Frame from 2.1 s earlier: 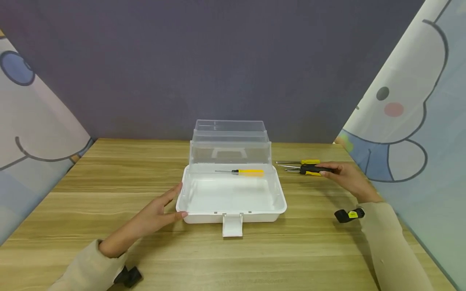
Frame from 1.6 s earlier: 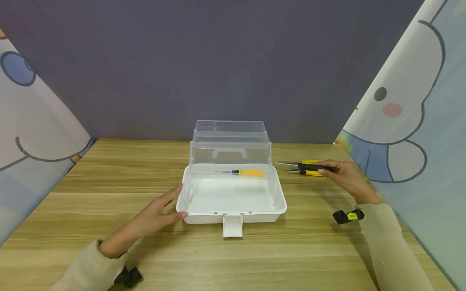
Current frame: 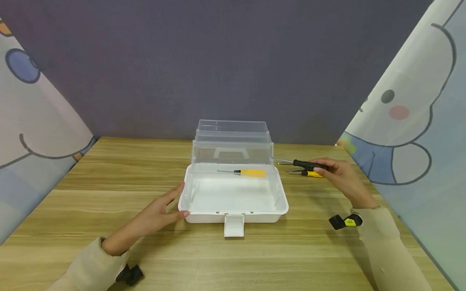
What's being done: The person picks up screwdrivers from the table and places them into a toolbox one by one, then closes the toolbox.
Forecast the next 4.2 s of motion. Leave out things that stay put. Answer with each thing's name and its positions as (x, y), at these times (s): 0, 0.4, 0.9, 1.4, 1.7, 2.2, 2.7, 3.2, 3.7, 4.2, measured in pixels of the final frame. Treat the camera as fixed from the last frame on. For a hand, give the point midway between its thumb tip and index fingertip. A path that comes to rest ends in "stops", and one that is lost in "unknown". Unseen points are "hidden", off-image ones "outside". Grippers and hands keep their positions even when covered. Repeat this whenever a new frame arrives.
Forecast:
black-handled screwdriver: (301, 163) (298, 163) (296, 164) (291, 166) (290, 166) (286, 166) (281, 167) (274, 167) (268, 167) (263, 167)
right hand: (315, 166) (313, 166) (312, 167) (307, 169) (306, 168) (301, 168) (297, 169) (289, 169) (283, 169) (278, 167)

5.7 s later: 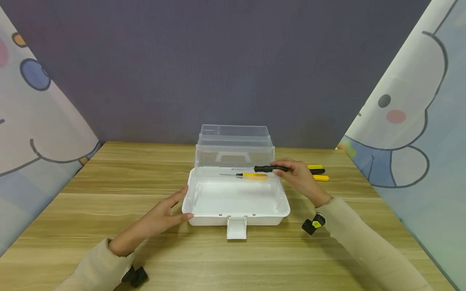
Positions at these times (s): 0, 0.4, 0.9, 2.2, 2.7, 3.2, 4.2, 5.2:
black-handled screwdriver: (259, 169) (257, 170) (255, 170) (249, 168) (248, 171) stops
right hand: (273, 169) (271, 170) (267, 170) (260, 170) (259, 172) (258, 172) (265, 169) (285, 174)

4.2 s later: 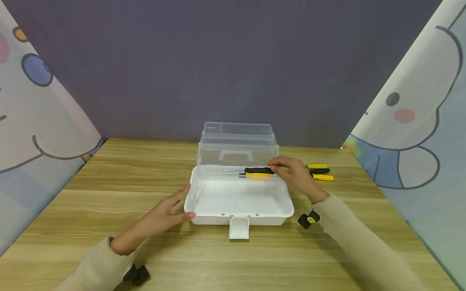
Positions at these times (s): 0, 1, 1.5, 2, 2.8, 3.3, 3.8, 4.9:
right hand: (269, 168) (289, 174) (294, 176) (300, 176) (313, 173) (316, 173) (321, 174) (325, 173)

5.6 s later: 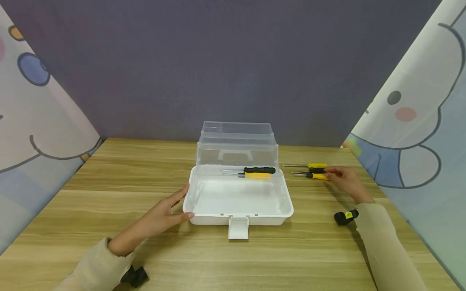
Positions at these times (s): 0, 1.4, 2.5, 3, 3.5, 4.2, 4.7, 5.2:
right hand: (329, 173) (330, 176) (324, 181) (325, 183) (323, 182) stops

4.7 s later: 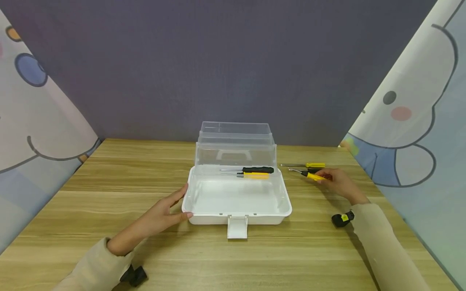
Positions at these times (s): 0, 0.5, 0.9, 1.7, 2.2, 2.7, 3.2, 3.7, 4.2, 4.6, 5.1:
yellow screwdriver with black collar: (307, 175) (306, 171) (304, 171) (301, 171) (300, 171) (299, 170) (300, 169) (298, 168) (293, 170) (289, 168) (282, 168)
right hand: (320, 181) (320, 178) (318, 177) (316, 177) (315, 176) (313, 176) (314, 174) (311, 174) (306, 175) (303, 174) (295, 172)

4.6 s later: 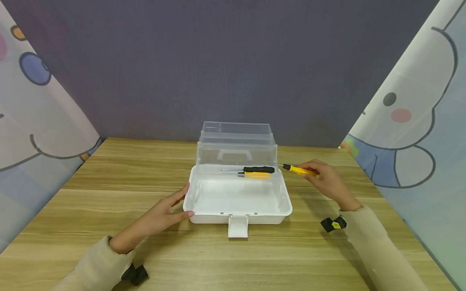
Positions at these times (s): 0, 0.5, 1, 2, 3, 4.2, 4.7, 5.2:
yellow screwdriver with black collar: (290, 168) (283, 168) (278, 166) (265, 167) (258, 163) (252, 162) stops
right hand: (303, 174) (295, 172) (291, 171) (277, 170) (269, 166) (262, 164) stops

